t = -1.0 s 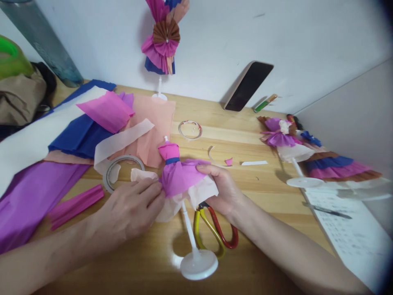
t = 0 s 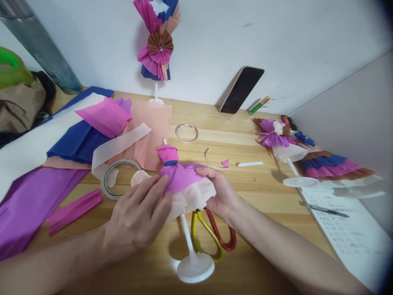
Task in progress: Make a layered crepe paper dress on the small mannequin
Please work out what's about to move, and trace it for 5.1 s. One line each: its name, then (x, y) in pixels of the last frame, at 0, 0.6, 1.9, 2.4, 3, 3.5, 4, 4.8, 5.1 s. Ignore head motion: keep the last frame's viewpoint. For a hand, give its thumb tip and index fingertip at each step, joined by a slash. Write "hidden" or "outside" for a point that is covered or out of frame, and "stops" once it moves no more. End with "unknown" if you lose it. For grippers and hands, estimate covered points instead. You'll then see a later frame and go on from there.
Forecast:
small mannequin with pink, purple and cream paper dress: (179, 182) (179, 181) (182, 184) (181, 186) (176, 185) (179, 179) (192, 167) (185, 171) (190, 169)
white double-sided tape roll: (121, 179) (121, 179) (121, 179) (121, 179) (121, 179) (121, 179) (155, 189) (155, 198) (160, 193)
long pale pink crepe paper strip: (118, 144) (118, 144) (118, 144) (118, 144) (118, 144) (118, 144) (125, 155) stops
left hand: (161, 202)/(168, 196) (188, 235)/(181, 193) (186, 209)/(198, 203) (181, 235)/(184, 191) (140, 203)/(158, 190) (138, 196)/(155, 186) (147, 197)/(159, 194) (169, 175)/(165, 183) (157, 194)/(156, 202)
right hand: (194, 171)/(184, 166) (193, 170)/(185, 167) (197, 196)/(190, 180) (211, 186)/(207, 179) (188, 228)/(198, 239) (187, 220)/(187, 224) (186, 208)/(187, 205) (190, 211)/(182, 214) (191, 205)/(185, 207)

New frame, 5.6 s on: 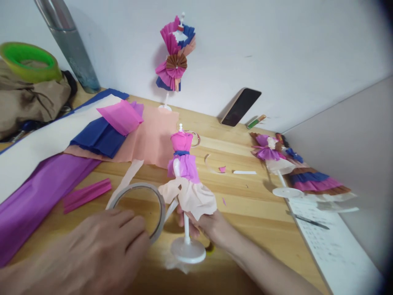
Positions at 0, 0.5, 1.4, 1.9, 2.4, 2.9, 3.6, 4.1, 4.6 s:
small mannequin with pink, purple and cream paper dress: (184, 175) (173, 184) (168, 189) (170, 188) (171, 189) (172, 188) (173, 186) (175, 187) (173, 185)
white double-sided tape roll: (152, 207) (135, 238) (141, 233) stops
long pale pink crepe paper strip: (128, 175) (114, 208) (125, 188) (102, 252) stops
right hand: (185, 209)/(179, 220) (177, 219)/(170, 233) (179, 195)/(179, 198) (178, 182)/(164, 182) (176, 185)/(173, 192) (181, 180)/(176, 189) (186, 171)/(180, 174) (197, 170)/(187, 179) (180, 184)/(176, 188)

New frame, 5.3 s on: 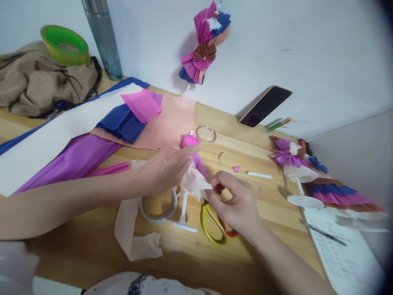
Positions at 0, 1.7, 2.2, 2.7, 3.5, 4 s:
white double-sided tape roll: (158, 203) (170, 210) hidden hidden (174, 210) (161, 194)
red and yellow handled scissors: (214, 220) (217, 219) (236, 236) (224, 225) (218, 219) (224, 221)
left hand: (186, 160)/(198, 155) (185, 195)/(184, 199) (180, 197)/(182, 202) (185, 199)/(190, 200) (190, 194)/(186, 206) (185, 197)/(183, 210)
right hand: (212, 187)/(213, 194) (230, 227)/(220, 209) (240, 266)/(221, 221) (227, 232)/(210, 211) (207, 226)/(203, 214) (209, 230)/(214, 220)

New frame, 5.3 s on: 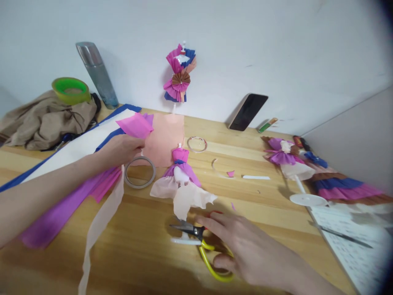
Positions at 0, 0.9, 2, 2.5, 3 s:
white double-sided tape roll: hidden (186, 161) (249, 171) (244, 179) (245, 180)
right hand: (219, 252)/(194, 226) (195, 148)/(194, 157) (269, 180)/(257, 174) (263, 177)/(257, 170) (265, 177)/(263, 179)

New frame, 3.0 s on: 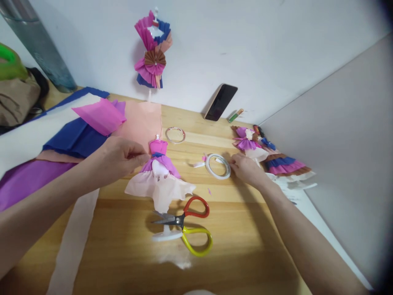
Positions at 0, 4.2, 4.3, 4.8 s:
left hand: (147, 157)/(139, 168) (152, 172)/(148, 180) (147, 178)/(147, 184) (147, 186)/(150, 192)

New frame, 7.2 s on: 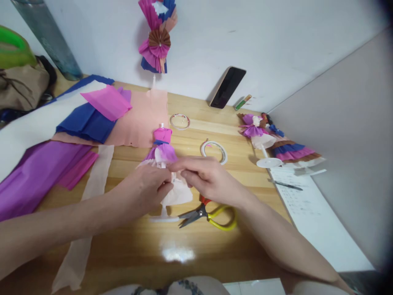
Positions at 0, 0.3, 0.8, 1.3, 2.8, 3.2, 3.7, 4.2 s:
small mannequin with pink, purple and cream paper dress: (163, 161) (163, 158) (163, 161) (161, 161) (164, 173) (164, 174) (163, 172) (163, 170)
left hand: (165, 182)/(157, 191) (161, 178)/(157, 188) (158, 170)/(157, 177) (152, 180)/(150, 185) (147, 183)/(140, 190) (153, 180)/(146, 187) (163, 174)/(148, 182) (157, 176)/(155, 173)
right hand: (187, 173)/(176, 179) (175, 173)/(173, 177) (176, 170)/(174, 174) (176, 172)/(174, 176) (158, 169)/(152, 167) (161, 173)/(158, 177) (161, 177)/(164, 176) (160, 170)/(169, 167)

